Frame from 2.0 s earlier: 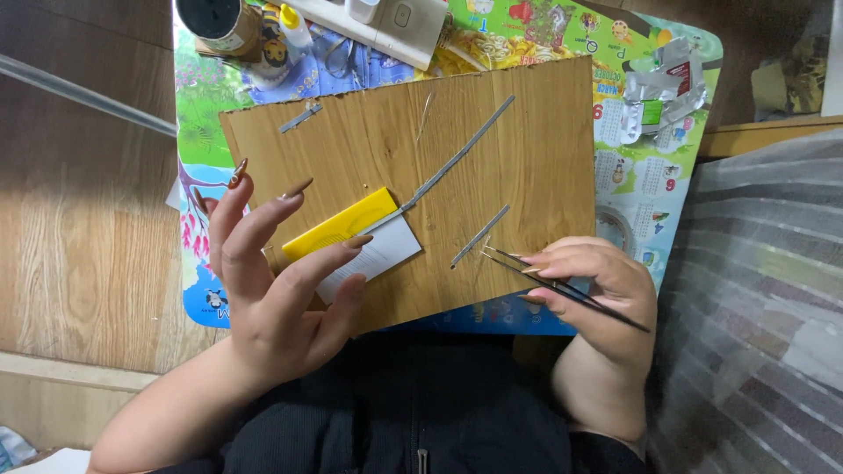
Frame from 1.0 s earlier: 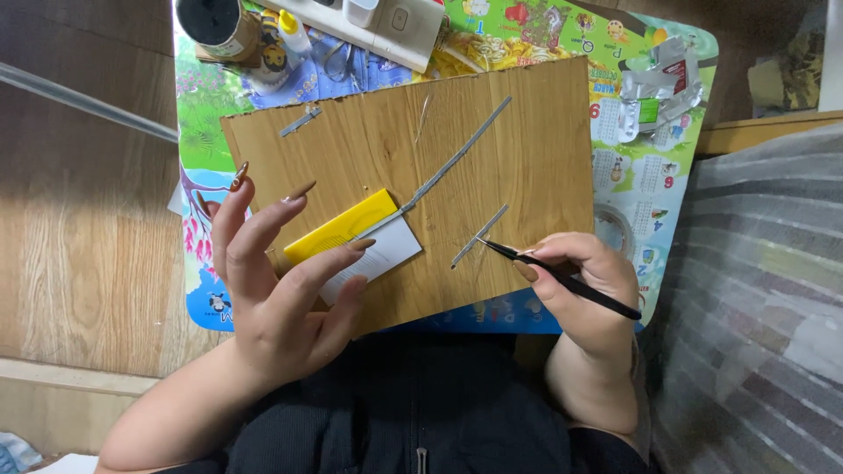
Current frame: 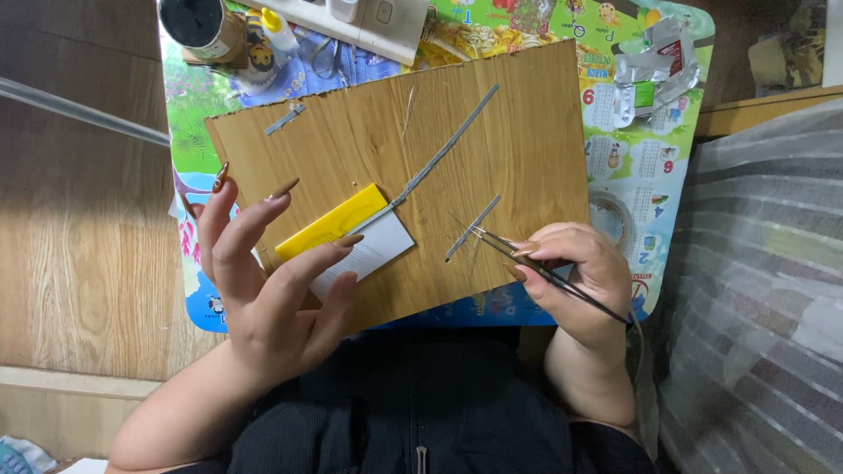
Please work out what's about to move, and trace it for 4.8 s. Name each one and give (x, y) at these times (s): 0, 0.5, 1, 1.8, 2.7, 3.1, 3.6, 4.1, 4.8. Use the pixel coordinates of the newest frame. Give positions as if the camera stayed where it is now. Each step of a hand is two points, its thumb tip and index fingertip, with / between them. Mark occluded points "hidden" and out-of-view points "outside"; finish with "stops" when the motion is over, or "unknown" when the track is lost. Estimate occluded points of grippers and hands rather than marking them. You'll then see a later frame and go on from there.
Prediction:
black tweezers: (553, 278) (542, 280) (550, 274) (500, 331) (499, 328) (502, 327) (510, 314) (515, 317) (522, 229)
left hand: (348, 267)/(345, 248) (349, 270)/(348, 248) (349, 271)/(347, 248) (348, 284)/(342, 254) (349, 283)/(346, 254) (349, 284)/(346, 255) (182, 446)/(147, 459) (100, 349)/(71, 341) unknown
right hand: (512, 273)/(537, 255) (503, 275)/(522, 259) (518, 269)/(542, 255) (464, 321)/(478, 312) (468, 322)/(478, 307) (468, 318)/(484, 304) (475, 307)/(495, 305) (476, 310)/(499, 308) (484, 200)/(500, 200)

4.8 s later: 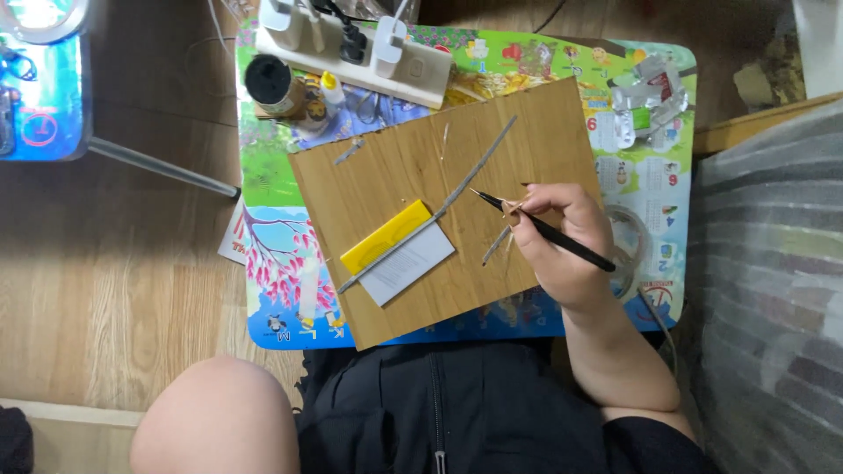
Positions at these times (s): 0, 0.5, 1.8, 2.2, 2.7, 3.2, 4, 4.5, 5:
black tweezers: (544, 230) (534, 240) (573, 290) (565, 284) (582, 277) (526, 238) (529, 241) stops
right hand: (510, 210)/(524, 207) (501, 231)/(515, 216) (546, 288)/(568, 276) (538, 282)/(561, 270) (552, 272)/(573, 254) (500, 239)/(517, 209) (506, 235)/(521, 211) (501, 236)/(520, 209) (504, 225)/(526, 206)

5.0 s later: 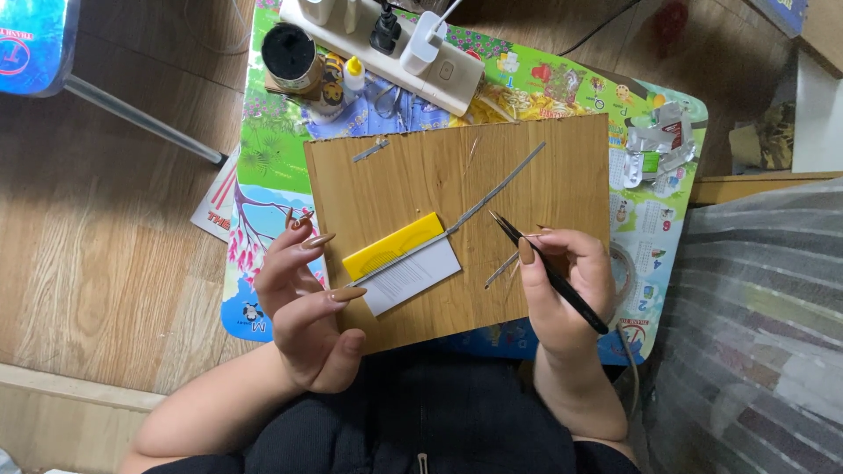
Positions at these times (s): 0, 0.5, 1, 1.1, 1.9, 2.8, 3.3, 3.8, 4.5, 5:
black tweezers: (549, 273) (543, 268) (512, 302) (513, 301) (522, 299) (496, 294) stops
left hand: (361, 330)/(344, 297) (360, 331)/(344, 295) (352, 268)/(305, 198) (359, 268)/(310, 204) (363, 269)/(323, 221) (360, 273)/(321, 214) (363, 268)/(327, 211) (376, 263)/(342, 202) (381, 336)/(415, 252) (381, 326)/(410, 232)
right hand: (520, 252)/(547, 238) (512, 257)/(536, 244) (482, 291)/(505, 281) (485, 293)/(507, 282) (493, 290)/(516, 280) (464, 291)/(484, 269) stops

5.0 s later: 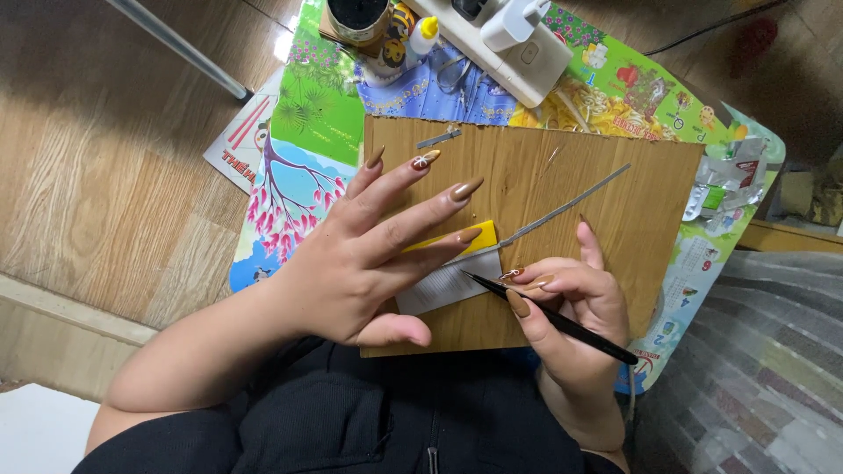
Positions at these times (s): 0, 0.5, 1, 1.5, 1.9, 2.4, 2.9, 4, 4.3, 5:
black tweezers: (551, 316) (553, 313) (552, 312) (579, 327) (604, 332) (595, 348) (592, 352) (517, 336) stops
left hand: (436, 339)/(476, 236) (438, 338)/(473, 234) (435, 341)/(469, 247) (433, 355)/(484, 253) (432, 340)/(486, 244) (432, 329)/(479, 239) (432, 325)/(479, 241) (384, 268)/(351, 151) (384, 273)/(358, 157) (383, 273)/(358, 159)
right hand: (515, 304)/(551, 286) (517, 302)/(552, 283) (518, 301)/(551, 281) (543, 317)/(588, 293) (575, 317)/(629, 310) (572, 330)/(606, 327) (565, 332)/(598, 329) (479, 323)/(508, 311) (480, 323)/(509, 314) (481, 327)/(511, 318)

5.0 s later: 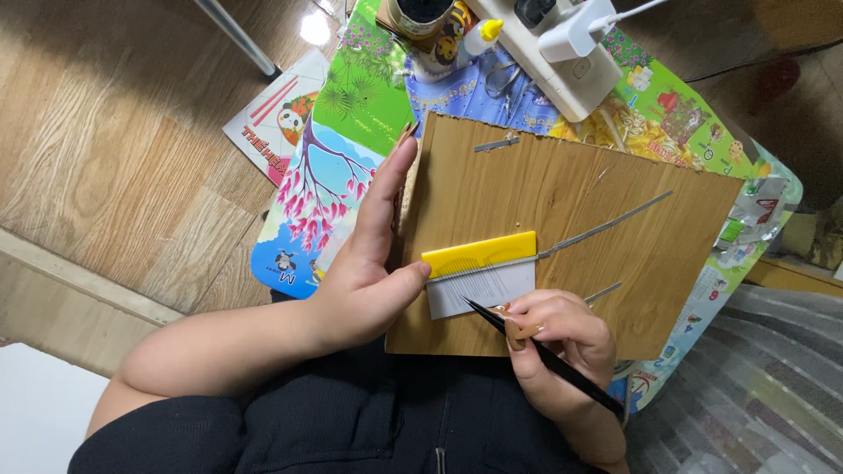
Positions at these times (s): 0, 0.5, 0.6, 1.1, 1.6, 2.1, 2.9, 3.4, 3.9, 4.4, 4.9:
black tweezers: (544, 354) (542, 353) (540, 353) (539, 353) (542, 356) (609, 367) (625, 343) stops
left hand: (419, 272)/(414, 153) (418, 273)/(415, 153) (418, 273)/(415, 153) (427, 271)/(411, 154) (438, 278)/(414, 152) (409, 235)/(374, 115) outside outside outside outside outside
right hand: (507, 335)/(542, 330) (503, 333)/(536, 330) (503, 337)/(535, 332) (500, 334)/(531, 327) (507, 340)/(547, 329) (587, 346)/(648, 351) (603, 316)/(651, 319) stops

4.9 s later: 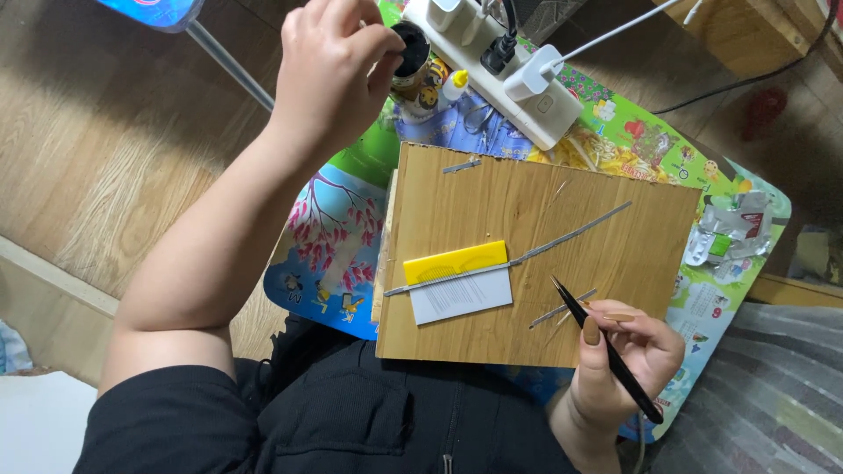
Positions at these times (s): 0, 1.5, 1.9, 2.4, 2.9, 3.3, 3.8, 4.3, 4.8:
black tweezers: (607, 350) (621, 348) (637, 351) (598, 339) (585, 321) (574, 308) (595, 325) (608, 324) (621, 329)
left hand: (391, 53)/(391, 47) (534, 274)/(526, 258) (544, 277)/(544, 266) (523, 244)/(539, 241) (525, 241)/(542, 229) (520, 239)/(540, 226) (506, 239)/(546, 219) (370, 165)/(385, 117) (399, 27)/(389, 29)
right hand: (586, 324)/(631, 326) (610, 326)/(653, 326) (626, 327)/(667, 327) (567, 316)/(612, 307) (550, 309)/(599, 288) (533, 298)/(583, 271) (561, 312)/(601, 291) (571, 319)/(618, 275) (589, 312)/(647, 295)

